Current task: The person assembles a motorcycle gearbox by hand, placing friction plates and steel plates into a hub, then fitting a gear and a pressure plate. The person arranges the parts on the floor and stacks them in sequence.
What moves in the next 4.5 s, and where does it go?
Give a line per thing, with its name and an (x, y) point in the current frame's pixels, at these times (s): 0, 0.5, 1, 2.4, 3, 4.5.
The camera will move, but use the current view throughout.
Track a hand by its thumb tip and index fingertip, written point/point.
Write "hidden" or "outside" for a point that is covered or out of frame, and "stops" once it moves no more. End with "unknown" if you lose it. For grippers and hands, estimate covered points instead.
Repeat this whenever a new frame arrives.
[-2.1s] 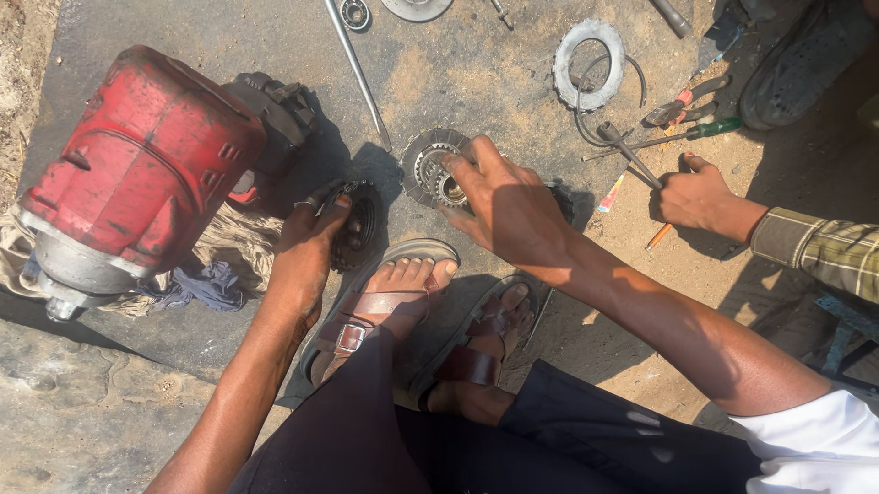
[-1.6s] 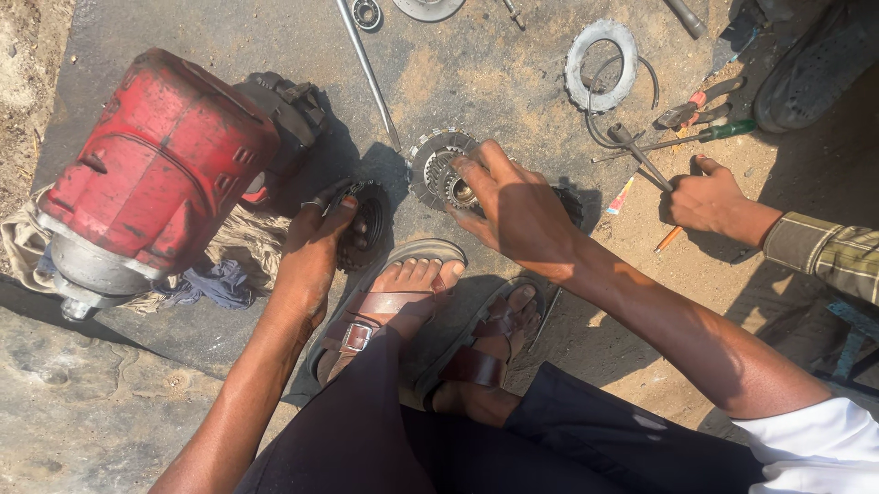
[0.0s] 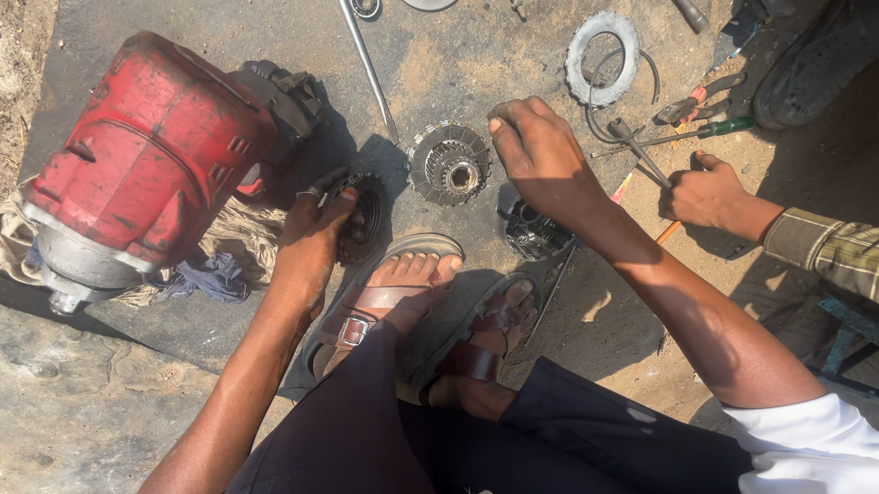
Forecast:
right hand: (486, 138)/(490, 119) (487, 160)/(490, 152) (484, 164)/(492, 152) (481, 165)/(492, 149) (485, 192)/(483, 140) (482, 187)/(446, 158)

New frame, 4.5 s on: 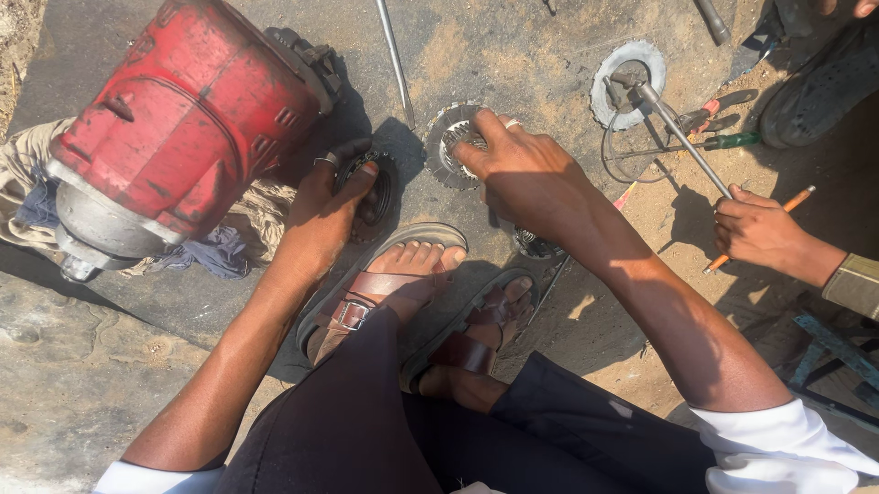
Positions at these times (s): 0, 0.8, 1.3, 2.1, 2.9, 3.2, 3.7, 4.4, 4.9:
stack of friction plates: (371, 192) (379, 193) (407, 178) (400, 201) (357, 174) stops
left hand: (370, 168)/(365, 151) (397, 176)/(385, 156) (431, 183)/(426, 139) (430, 153)/(420, 169) (416, 173)/(396, 129) (438, 153)/(428, 119) (443, 158)/(429, 126) (451, 164)/(436, 128) (435, 163)/(431, 136)
right hand: (492, 183)/(459, 150) (502, 187)/(463, 149) (498, 184)/(466, 140) (526, 128)/(535, 76) (514, 142)/(520, 114) (507, 143)/(515, 128) (505, 144)/(510, 132) (508, 140)/(515, 132) (506, 135)/(512, 130)

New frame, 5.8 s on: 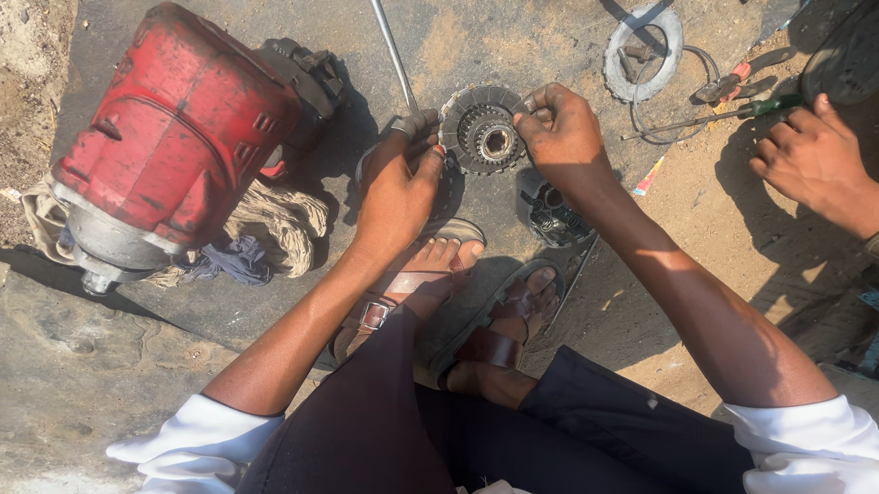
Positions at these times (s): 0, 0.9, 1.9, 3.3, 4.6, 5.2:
dark friction plate: (483, 129) (484, 129) (485, 134) (490, 138) (580, 183) (532, 202)
left hand: (437, 150)/(432, 118) (449, 151)/(439, 112) (441, 139)/(440, 111) (440, 120)/(444, 114) (466, 178)/(515, 84) (466, 182)/(512, 81)
right hand: (517, 120)/(530, 115) (512, 143)/(529, 99) (504, 135)/(519, 108) (499, 143)/(522, 123) (571, 129)/(586, 147) (494, 181)/(527, 126)

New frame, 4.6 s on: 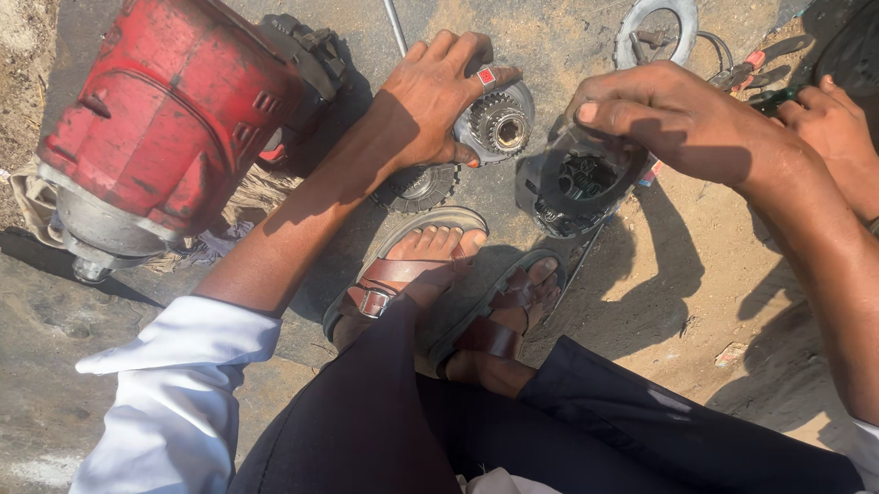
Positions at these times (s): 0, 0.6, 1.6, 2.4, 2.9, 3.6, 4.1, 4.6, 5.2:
dark friction plate: (588, 173) (537, 192) hidden (507, 145) (505, 130) (496, 122) stops
left hand: (470, 166)/(522, 69) (469, 170)/(520, 66) (473, 171)/(514, 56) (449, 127)/(456, 152) (452, 132)/(454, 102) (458, 143)/(453, 97) (460, 143)/(447, 98) stops
right hand: (580, 117)/(594, 136) (498, 170)/(533, 114) (510, 165)/(545, 109) (539, 98)/(517, 106) (543, 98)/(534, 108) (535, 108)/(535, 90) (532, 101)/(533, 88) (529, 100)/(531, 87) (592, 89)/(596, 64)

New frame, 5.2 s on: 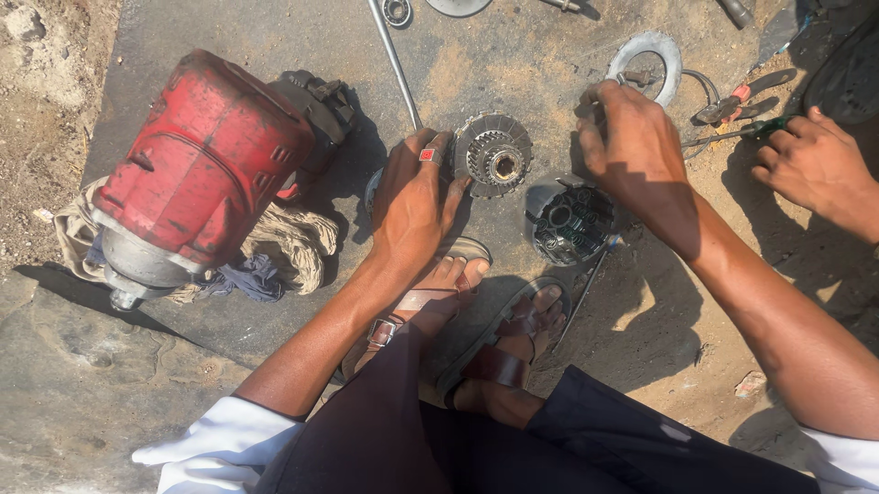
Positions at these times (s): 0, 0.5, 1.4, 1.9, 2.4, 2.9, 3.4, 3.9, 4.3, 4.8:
stack of friction plates: (376, 196) (414, 203) (405, 201) (403, 205) (485, 253) (480, 184) (438, 71) (447, 75) stops
toothed steel plate: hidden hidden hidden hidden (543, 264) (579, 222) (620, 176) (608, 136) (547, 95) (468, 93)
toothed steel plate: hidden hidden hidden hidden (550, 263) (588, 220) (626, 172) (615, 132) (576, 89) (582, 83)
left hand: (463, 181)/(446, 137) (388, 201)/(362, 177) (394, 196)/(362, 178) (392, 198)/(384, 176) (469, 244)/(466, 226) (456, 180)/(471, 159) (438, 53)/(428, 50) (433, 58)/outside (520, 83)/(512, 61) (422, 92)/(437, 90)
right hand: (586, 124)/(588, 101) (706, 214)/(732, 196) (690, 210)/(709, 181) (662, 228)/(673, 197) (564, 287)/(537, 246) (608, 240)/(581, 227) (649, 201)/(635, 180) (637, 154)/(622, 140) (595, 91)/(572, 87) (596, 64)/(577, 59)

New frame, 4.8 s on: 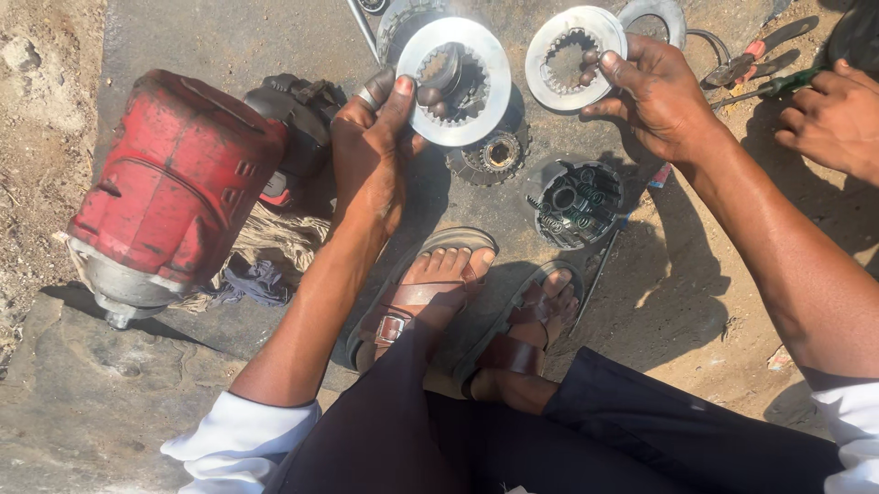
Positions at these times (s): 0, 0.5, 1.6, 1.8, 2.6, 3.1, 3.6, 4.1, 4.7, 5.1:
toothed steel plate: (453, 81) (442, 125) (499, 161) (525, 215) (530, 244) (507, 151) (498, 151) (491, 149) stops
left hand: (405, 85)/(422, 81) (383, 134)/(401, 118) (453, 146)/(468, 141) (477, 202)/(491, 195) (501, 269)/(510, 250) (463, 163)/(460, 143) (459, 158)/(454, 141) (450, 150)/(450, 128) (455, 171)/(446, 140) (449, 178)/(440, 165)
right hand: (587, 36)/(567, 33) (612, 53)/(617, 41) (541, 161)/(533, 159) (575, 211)/(559, 215) (574, 247)/(571, 233) (551, 148)/(557, 128) (534, 145)/(537, 127) (526, 151)/(529, 136) (521, 122)/(517, 115) (516, 117)/(510, 109)

